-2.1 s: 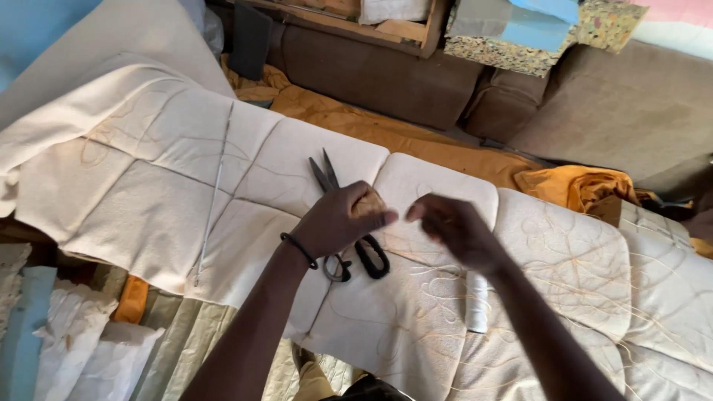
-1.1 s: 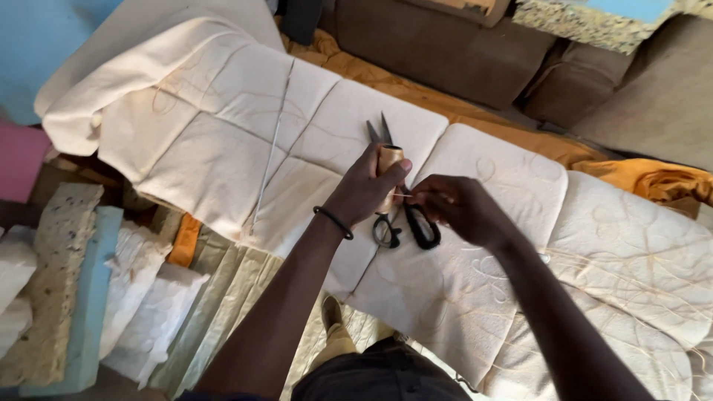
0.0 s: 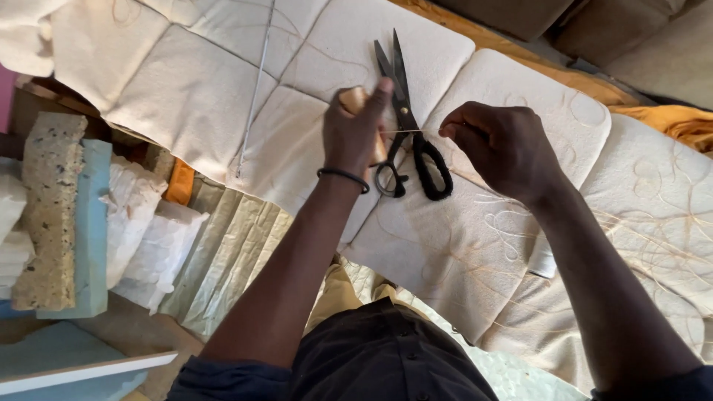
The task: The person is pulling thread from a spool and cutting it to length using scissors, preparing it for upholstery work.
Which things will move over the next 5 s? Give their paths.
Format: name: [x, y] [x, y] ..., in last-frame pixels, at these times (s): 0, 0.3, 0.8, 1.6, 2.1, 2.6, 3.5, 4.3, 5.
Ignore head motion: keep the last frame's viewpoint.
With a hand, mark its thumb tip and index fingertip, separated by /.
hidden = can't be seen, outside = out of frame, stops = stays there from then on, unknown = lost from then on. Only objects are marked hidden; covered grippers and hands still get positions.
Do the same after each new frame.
tan thread spool: [363, 120] [366, 129] [338, 181] [363, 171] [313, 88] [304, 31] outside [243, 78] [268, 83]
black scissors: [404, 115] [404, 115] [404, 115] [404, 115] [399, 117] [403, 166] [313, 162] [275, 137] [303, 132]
left hand: [394, 84]/[377, 107] [345, 84]/[356, 108] [371, 161]/[359, 174] [386, 193]/[384, 174] [343, 75]/[318, 69] [310, 23]/[308, 3] outside [226, 46]/[255, 46] [273, 75]/[277, 82]
right hand: [449, 125]/[443, 128] [480, 138]/[471, 137] [597, 120]/[594, 123] [499, 95]/[492, 92] [389, 189]/[421, 160] [396, 233]/[413, 186] [333, 204]/[296, 196] [296, 175]/[252, 168] [294, 165]/[284, 167]

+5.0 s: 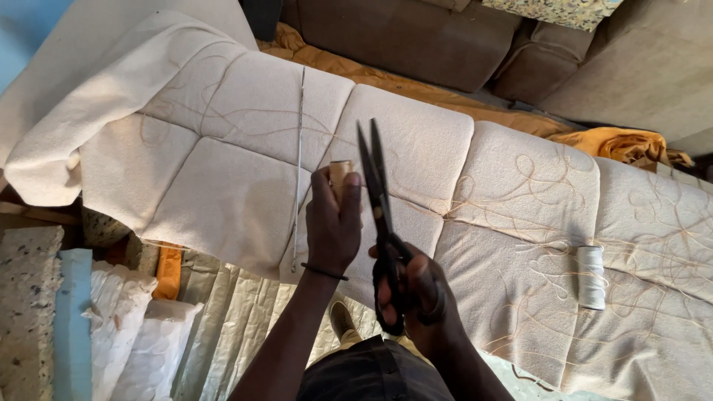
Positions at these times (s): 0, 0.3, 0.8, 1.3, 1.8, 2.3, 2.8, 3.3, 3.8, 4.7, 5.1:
tan thread spool: [341, 182] [316, 170] [376, 200] [367, 233] [372, 234] [378, 230] [357, 253] [447, 260] [428, 276] [437, 251] [423, 264]
black scissors: [381, 219] [410, 174] stops
left hand: [351, 176]/[343, 178] [332, 163]/[313, 158] [383, 181]/[384, 176] [401, 254]/[386, 229] [385, 214]/[377, 223] [355, 216]/[356, 217] [335, 235]/[339, 234] [484, 276]/[458, 270] [468, 291]/[441, 292] [475, 258]/[453, 255] [463, 278]/[443, 271]
right hand: [417, 259]/[370, 255] [403, 225]/[433, 197] [380, 211]/[395, 181] [443, 180]/[440, 184] [550, 97]/[562, 101] [442, 214]/[437, 164] [489, 162]/[478, 170] [483, 210]/[470, 167] [565, 128]/[552, 126] [496, 195]/[482, 201] [579, 90]/[573, 84]

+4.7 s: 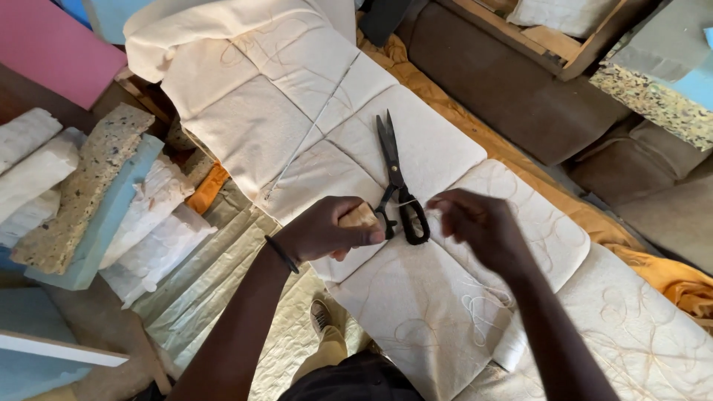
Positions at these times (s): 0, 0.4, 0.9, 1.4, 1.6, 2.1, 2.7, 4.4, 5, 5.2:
tan thread spool: [356, 219] [344, 227] [375, 214] [332, 177] [361, 210] [377, 228] [346, 196] [311, 175] [323, 123] [320, 110]
left hand: [383, 239]/[373, 234] [368, 253]/[360, 245] [399, 241]/[396, 225] [311, 149]/[326, 160] [386, 198]/[380, 208] [403, 204]/[395, 236] [362, 170]/[356, 189] [306, 144]/[316, 156] [330, 95]/[336, 90] [325, 84]/[331, 82]
right hand: [440, 205]/[429, 208] [584, 160]/[581, 153] [410, 234]/[395, 226] [580, 163]/[559, 157] [654, 110]/[638, 116] [419, 225]/[400, 204] [583, 171]/[571, 170] [646, 168]/[673, 157] [372, 216]/[398, 204] [385, 235]/[407, 218]

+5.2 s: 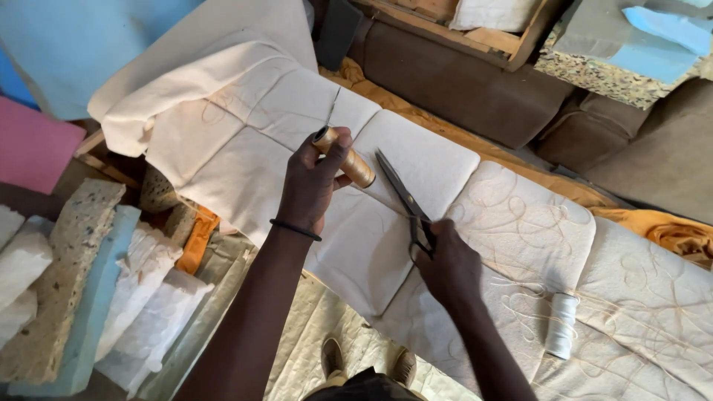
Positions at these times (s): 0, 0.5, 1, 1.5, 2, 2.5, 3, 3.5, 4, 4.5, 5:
tan thread spool: [344, 157] [374, 129] [349, 132] [327, 186] [343, 201] [323, 198] [373, 237] [380, 266] [412, 263] [455, 238] [449, 236]
black scissors: [414, 208] [436, 343] [398, 304] [350, 245] [380, 229] [423, 175] [417, 172] stops
left hand: [349, 133]/[347, 128] [392, 139]/[382, 131] [371, 125]/[348, 144] [340, 172]/[336, 182] [354, 192]/[344, 198] [341, 188]/[322, 193] [383, 220]/[384, 233] [399, 279]/[388, 269] [432, 248]/[417, 280] [454, 202]/[471, 246] [487, 240]/[460, 229]
right hand: [417, 257]/[434, 236] outside/[466, 365] [442, 346]/[383, 326] [383, 279]/[338, 277] [427, 265]/[367, 265] [425, 217]/[444, 191] [376, 246]/[388, 215] [442, 252]/[447, 253] [426, 276]/[427, 244] [464, 263]/[479, 236] [496, 250]/[488, 255]

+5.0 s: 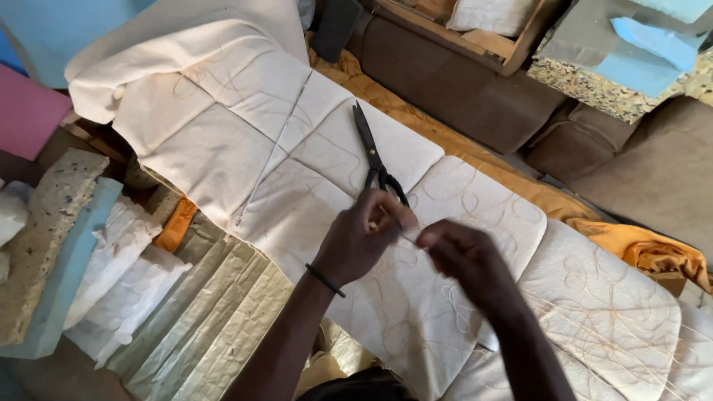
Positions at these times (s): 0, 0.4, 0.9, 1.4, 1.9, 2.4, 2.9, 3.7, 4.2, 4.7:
tan thread spool: [382, 217] [382, 216] [389, 211] [365, 200] [354, 215] [363, 232] [393, 230] [357, 241] [353, 234] [377, 223]
left hand: [414, 222]/[398, 213] [404, 225]/[388, 229] [406, 219]/[403, 219] [374, 174]/[368, 184] [373, 186]/[362, 203] [389, 232]/[384, 239] [418, 233]/[409, 244] [366, 211]/[367, 226] [357, 204]/[356, 212] [382, 204]/[378, 207]
right hand: [430, 235]/[424, 241] [570, 186]/[560, 195] [515, 206]/[519, 193] [418, 234]/[413, 239] [488, 212]/[482, 215] [531, 204]/[542, 176] [415, 246]/[407, 230] [424, 256]/[420, 259] [492, 226]/[503, 197] [405, 258]/[406, 243]

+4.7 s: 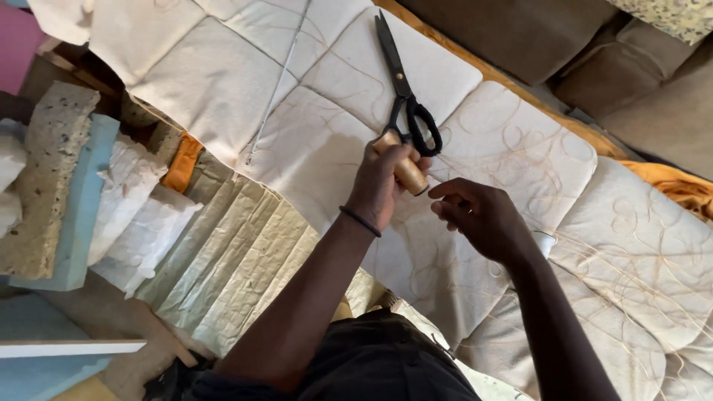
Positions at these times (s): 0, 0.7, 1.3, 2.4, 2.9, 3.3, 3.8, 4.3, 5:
tan thread spool: [401, 164] [420, 160] [411, 137] [411, 143] [418, 160] [400, 179] [393, 143] [397, 146] [380, 164]
left hand: [408, 141]/[403, 145] [424, 145]/[422, 143] [424, 136]/[414, 117] [425, 149]/[423, 132] [434, 168]/[433, 149] [422, 182]/[424, 181] [414, 147]/[400, 120] [418, 151]/[413, 149] [399, 183]/[401, 169]
right hand: [433, 203]/[433, 186] [415, 200]/[424, 173] [435, 175]/[431, 182] [438, 170]/[435, 169] [479, 164]/[480, 140] [430, 176]/[424, 157] [422, 159]/[415, 161] [483, 128]/[482, 137] [452, 161]/[446, 165]

